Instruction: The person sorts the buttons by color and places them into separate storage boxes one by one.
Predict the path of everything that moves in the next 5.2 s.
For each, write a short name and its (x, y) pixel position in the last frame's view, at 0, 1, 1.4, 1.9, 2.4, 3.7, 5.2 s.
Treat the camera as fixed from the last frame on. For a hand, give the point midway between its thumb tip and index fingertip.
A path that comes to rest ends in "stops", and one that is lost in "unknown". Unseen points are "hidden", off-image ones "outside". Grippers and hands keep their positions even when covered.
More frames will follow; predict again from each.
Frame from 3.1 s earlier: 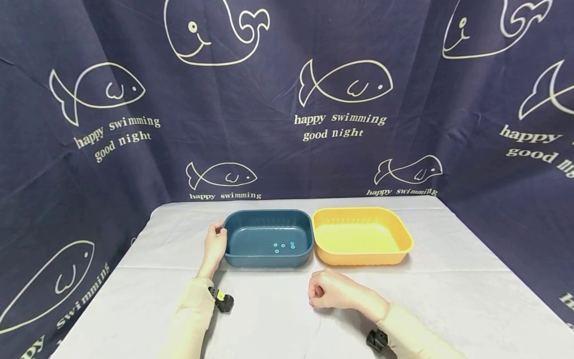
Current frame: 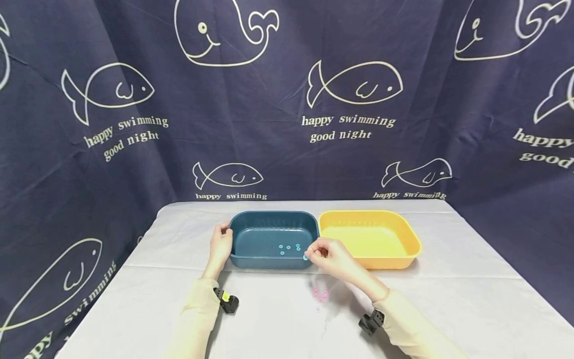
small turquoise button: (305, 257) (299, 244) (297, 242) (293, 239) (293, 239) (296, 251) (296, 251)
right hand: (313, 258) (307, 244) (305, 243) (301, 240) (299, 238) (298, 238) (303, 244)

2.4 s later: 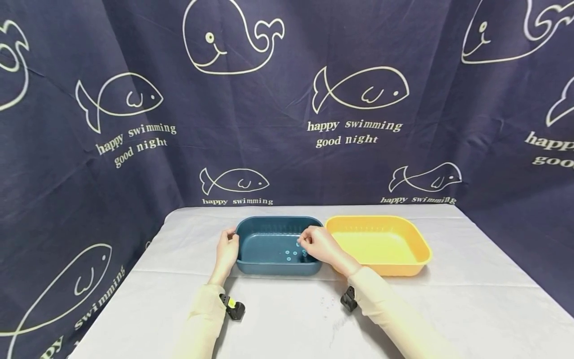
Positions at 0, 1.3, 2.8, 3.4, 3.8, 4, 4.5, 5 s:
small turquoise button: (299, 244) (302, 257) stops
right hand: (305, 243) (304, 243) (309, 249) (313, 257) (316, 263) (317, 268) (323, 276) (329, 283)

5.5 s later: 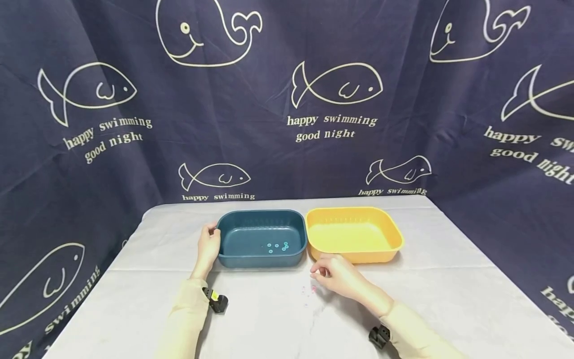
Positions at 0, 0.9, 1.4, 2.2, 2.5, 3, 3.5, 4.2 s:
small pink button: (313, 288) (313, 288) (314, 289) (313, 286) (312, 282) (306, 271) (304, 261) (309, 248)
right hand: (318, 277) (316, 288) (320, 290) (320, 287) (319, 284) (312, 273) (310, 263) (316, 248)

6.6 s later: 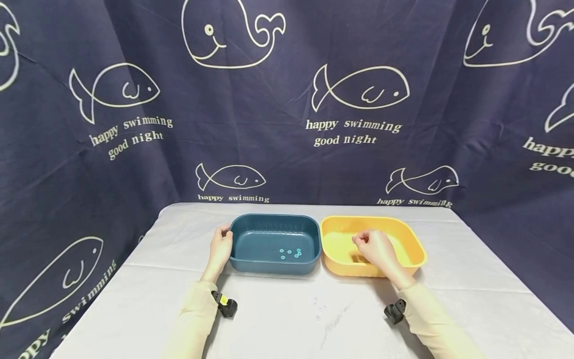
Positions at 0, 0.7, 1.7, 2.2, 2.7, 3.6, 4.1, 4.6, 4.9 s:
small pink button: (353, 241) (356, 242) hidden hidden hidden hidden (351, 255) stops
right hand: (361, 241) (365, 240) (362, 240) (348, 248) (339, 256) (334, 270) (331, 282) (331, 291) (332, 292)

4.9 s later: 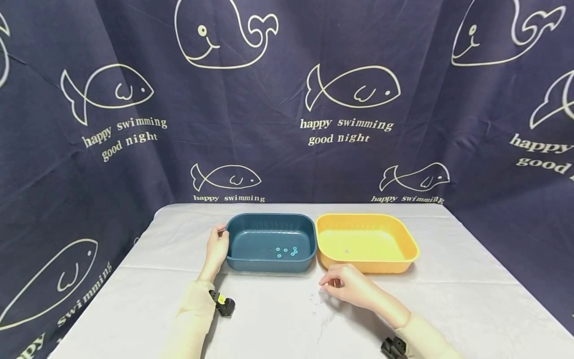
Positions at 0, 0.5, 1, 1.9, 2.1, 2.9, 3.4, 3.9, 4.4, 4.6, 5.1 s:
small pink button: hidden (321, 300) (321, 302) (320, 304) (321, 303) (320, 300) (318, 293) (323, 278) (327, 268) (328, 263) (336, 253)
right hand: (328, 288) (328, 298) (327, 304) (325, 306) (326, 306) (329, 301) (327, 296) (331, 281) (334, 269) (336, 264) (343, 254)

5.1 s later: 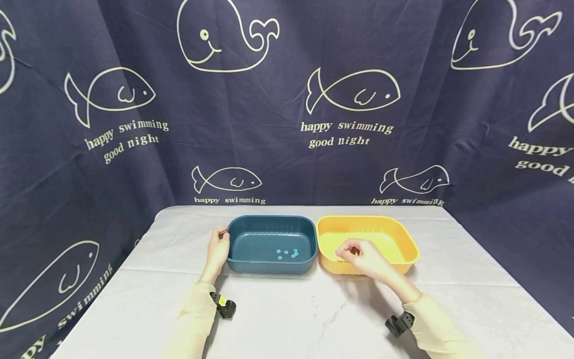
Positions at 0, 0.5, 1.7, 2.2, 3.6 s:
small pink button: (337, 254) (346, 247) (359, 245) (360, 243) (353, 255)
right hand: (344, 256) (353, 248) (368, 247) stops

